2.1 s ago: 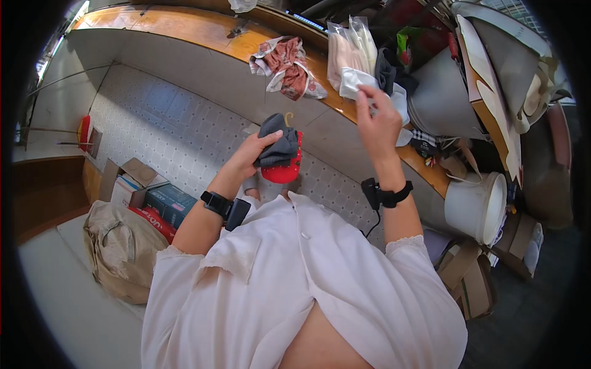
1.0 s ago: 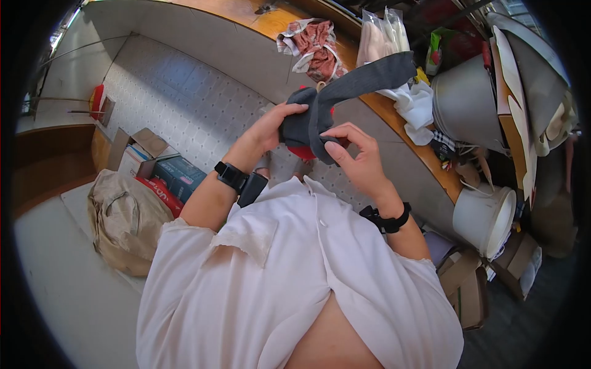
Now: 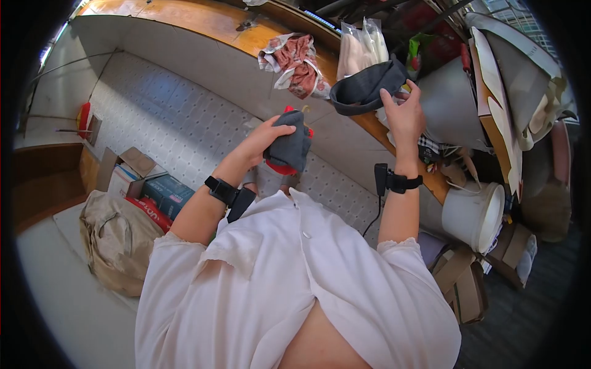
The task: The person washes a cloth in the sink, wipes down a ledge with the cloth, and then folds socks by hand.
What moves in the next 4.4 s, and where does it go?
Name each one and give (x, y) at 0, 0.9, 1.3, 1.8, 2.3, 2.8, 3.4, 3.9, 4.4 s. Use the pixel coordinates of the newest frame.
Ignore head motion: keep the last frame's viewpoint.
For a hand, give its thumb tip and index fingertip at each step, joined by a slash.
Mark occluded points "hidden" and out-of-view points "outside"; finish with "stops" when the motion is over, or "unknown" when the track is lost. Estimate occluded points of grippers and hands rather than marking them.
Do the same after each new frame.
bundle of folded gray and red socks: (289, 143) (248, 167) (182, 193) (180, 179) (195, 173) (216, 192) (208, 166) (208, 164) (190, 169)
dark gray sock: (369, 87) (247, 104) (191, 182) (211, 152) (237, 129) (241, 129) (237, 118) (220, 128) (205, 125)
left hand: (293, 128)/(297, 121) (248, 149)/(254, 140) (178, 181)/(177, 171) (177, 167)/(189, 144) (202, 160)/(204, 145) (223, 184)/(231, 167) (208, 152)/(218, 129) (206, 150)/(218, 134) (184, 156)/(193, 144)
right hand: (396, 90)/(404, 88) (245, 84)/(228, 8) (206, 135)/(170, 130) (205, 138)/(197, 128) (264, 123)/(256, 110) (252, 109)/(247, 94) (254, 107)/(242, 92) (234, 113)/(225, 111) (218, 106)/(215, 100)

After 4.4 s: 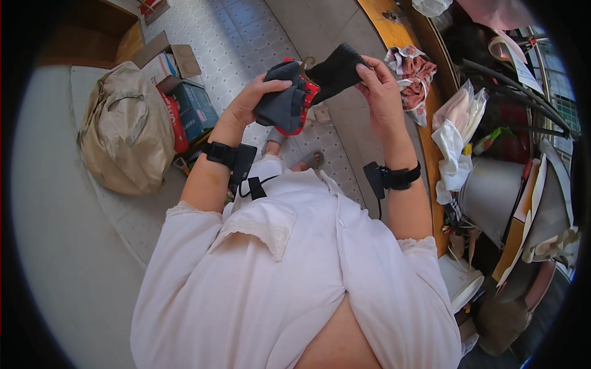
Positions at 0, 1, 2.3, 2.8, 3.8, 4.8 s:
bundle of folded gray and red socks: (285, 99) (337, 142) (404, 62) (410, 62) stops
dark gray sock: (335, 72) (350, 113) (408, 38) stops
white sock: hidden hidden (458, 148) (458, 162) (487, 128) (338, 87)
white sock: (452, 164) (452, 164) (452, 164) (463, 183) (481, 162) (370, 103)
red and white patterned cloth: (413, 78) (413, 78) (436, 109) (438, 122) (447, 154) (452, 168)
left hand: (289, 83)/(297, 77) (349, 95)/(355, 96) (409, 44)/(382, 28) (443, 163)/(467, 165) (504, 129)/(509, 128) (359, 80)/(362, 79)
right hand: (358, 66)/(355, 59) (373, 99)/(379, 88) (421, 124)/(433, 108) (422, 147)/(435, 133) (431, 171)/(439, 154) (355, 124)/(329, 134)

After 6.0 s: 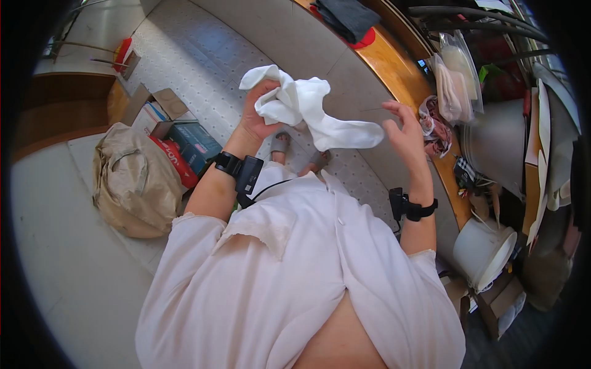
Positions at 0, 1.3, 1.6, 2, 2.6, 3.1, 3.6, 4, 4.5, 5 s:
white sock: (270, 92) (309, 98) (295, 91) (294, 84) (292, 89) (298, 73) (297, 98) (308, 140) (349, 85) (334, 96)
white sock: (323, 122) (363, 87) (398, 104) (368, 93) (364, 75) (355, 98) (391, 72) (357, 145) (311, 99) (350, 115)
left hand: (270, 82)/(282, 78) (322, 105)/(330, 95) (310, 92)/(314, 84) (295, 75)/(311, 74) (288, 71)/(305, 71) (295, 62)/(312, 60) (299, 85)/(308, 89) (313, 74)/(330, 76) (353, 127)/(357, 119) (337, 90)/(348, 93)
right hand: (389, 117)/(389, 105) (404, 88)/(400, 77) (438, 91)/(440, 77) (372, 95)/(371, 79) (391, 70)/(384, 64) (369, 93)/(367, 84) (427, 68)/(424, 54) (406, 168)/(393, 161) (357, 85)/(350, 88) (366, 104)/(357, 97)

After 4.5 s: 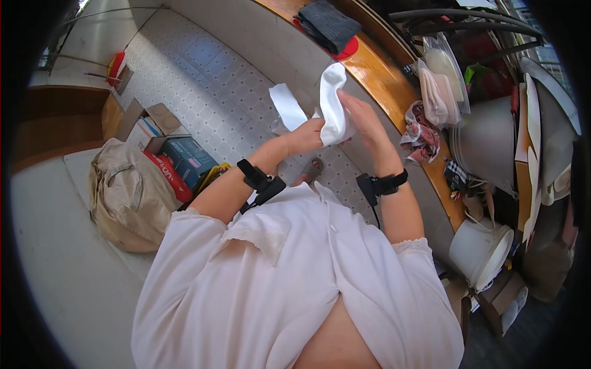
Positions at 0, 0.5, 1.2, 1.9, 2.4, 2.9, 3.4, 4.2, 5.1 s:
white sock: (332, 97) (318, 108) (339, 116) (344, 112) (333, 160) (324, 116) (311, 145) (308, 122) (316, 127)
white sock: (295, 113) (333, 127) (337, 125) (339, 119) (335, 171) (330, 122) (309, 151) (307, 129) (318, 133)
left hand: (337, 138)/(342, 130) (320, 102)/(332, 104) (345, 116)/(351, 117) (312, 118)/(314, 118) (324, 124)/(333, 125) (327, 129)/(334, 120) (310, 128)/(318, 127) (295, 108)/(317, 129) (315, 133)/(325, 120)
right hand: (339, 97)/(334, 99) (348, 115)/(339, 109) (355, 109)/(363, 98) (379, 98)/(377, 85) (348, 206)/(342, 185) (353, 122)/(351, 123) (337, 128)/(340, 129) (313, 152)/(308, 136) (341, 114)/(348, 114)

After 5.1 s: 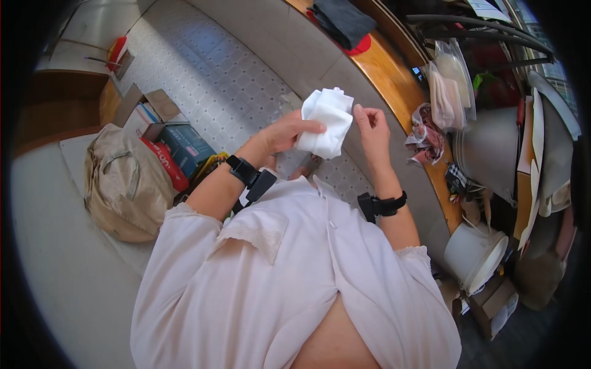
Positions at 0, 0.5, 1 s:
white sock: (325, 122) (312, 107) (339, 7)
white sock: (326, 128) (312, 113) (341, 12)
left hand: (325, 128)/(334, 115) (311, 98)/(325, 104) (324, 22)/(319, 10)
right hand: (351, 110)/(357, 111) (316, 138)/(313, 108) (363, 38)/(344, 13)

